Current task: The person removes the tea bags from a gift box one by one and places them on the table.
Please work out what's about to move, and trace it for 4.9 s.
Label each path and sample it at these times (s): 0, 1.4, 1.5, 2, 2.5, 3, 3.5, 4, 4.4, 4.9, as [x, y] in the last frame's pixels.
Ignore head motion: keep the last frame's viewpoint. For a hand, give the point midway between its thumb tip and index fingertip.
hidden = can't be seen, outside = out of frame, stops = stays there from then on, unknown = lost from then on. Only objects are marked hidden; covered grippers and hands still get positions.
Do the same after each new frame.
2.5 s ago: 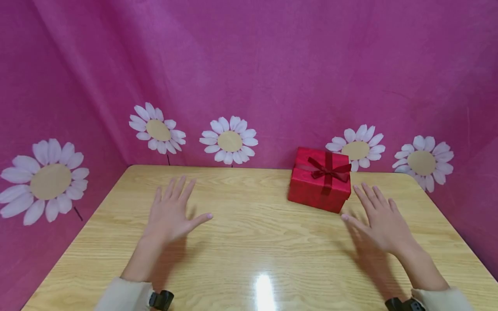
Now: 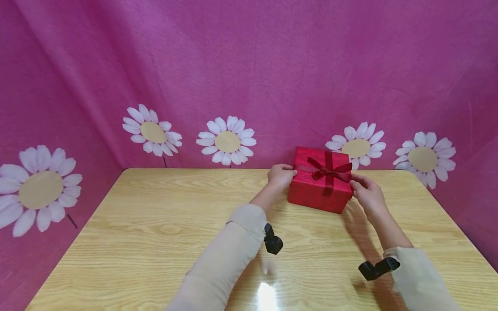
red gift box base: [316, 200] [295, 224] [293, 226] [283, 234] [275, 243] [268, 252] [263, 261] [262, 270] [262, 271] [260, 277]
red box lid with ribbon bow: [322, 170] [300, 190] [298, 191] [286, 197] [278, 205] [270, 213] [264, 221] [263, 229] [262, 228] [260, 233]
left hand: [296, 170] [272, 186] [270, 188] [260, 196] [250, 205] [242, 213] [235, 221] [232, 230] [233, 220] [231, 223]
right hand: [349, 175] [328, 193] [327, 194] [317, 198] [308, 204] [301, 208] [297, 215] [295, 223] stops

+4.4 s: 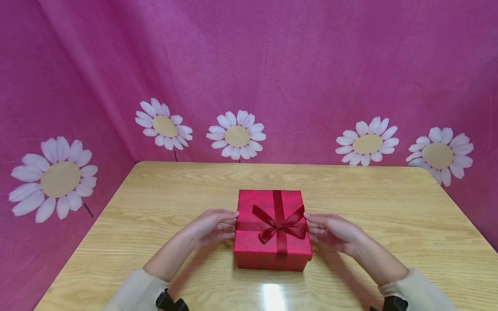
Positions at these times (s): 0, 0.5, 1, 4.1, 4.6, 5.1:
red gift box base: [271, 264] [270, 270] [270, 246] stops
red box lid with ribbon bow: [272, 222] [270, 226] [268, 228] hidden hidden [389, 254]

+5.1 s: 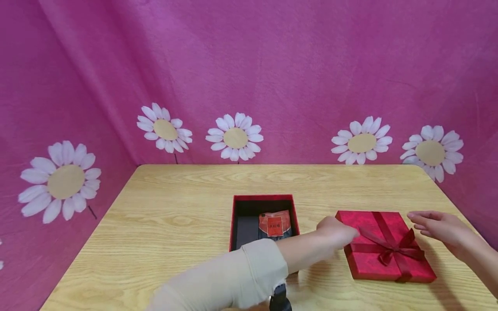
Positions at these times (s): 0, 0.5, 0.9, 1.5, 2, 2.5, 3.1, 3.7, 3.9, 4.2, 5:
orange-red and black tea bag: [275, 227] [275, 227] [275, 227] [275, 227] [273, 229] [274, 226] [281, 223] [276, 219] [269, 217] [258, 213] [211, 170]
left hand: [350, 232] [323, 211] [283, 204] [267, 211] [267, 212] [268, 207] [280, 216] [272, 213] [268, 212] [259, 205] [216, 171]

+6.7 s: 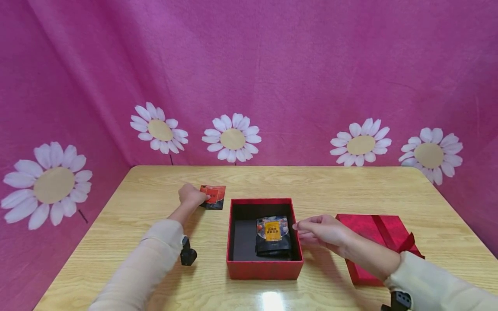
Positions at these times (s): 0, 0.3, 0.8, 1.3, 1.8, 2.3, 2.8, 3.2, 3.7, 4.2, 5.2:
left hand: [210, 194] [210, 192] [213, 190] [212, 191] [210, 191] [210, 189] [218, 185] [227, 187] [251, 192] [267, 206] [266, 210]

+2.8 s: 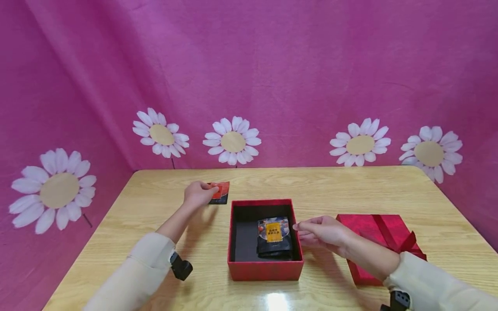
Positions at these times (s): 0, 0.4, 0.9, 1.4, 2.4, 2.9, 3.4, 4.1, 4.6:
black tea bag with yellow label: [274, 234] [274, 234] [274, 234] [274, 234] [274, 232] [279, 228] [279, 227] [266, 223] [251, 214]
left hand: [219, 187] [228, 189] [251, 193] [267, 207] [266, 211] [280, 215] [278, 215] [266, 211] [251, 203]

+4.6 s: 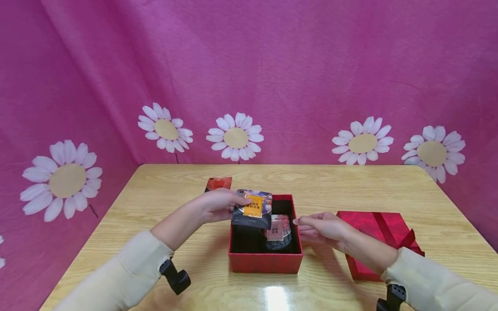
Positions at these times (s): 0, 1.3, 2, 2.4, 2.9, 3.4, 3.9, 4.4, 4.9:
black tea bag with yellow label: [252, 208] [207, 202] [212, 211] stops
left hand: [253, 198] [209, 197] [211, 207] [212, 206] [210, 202] [216, 189] [237, 184] [265, 202] [269, 211]

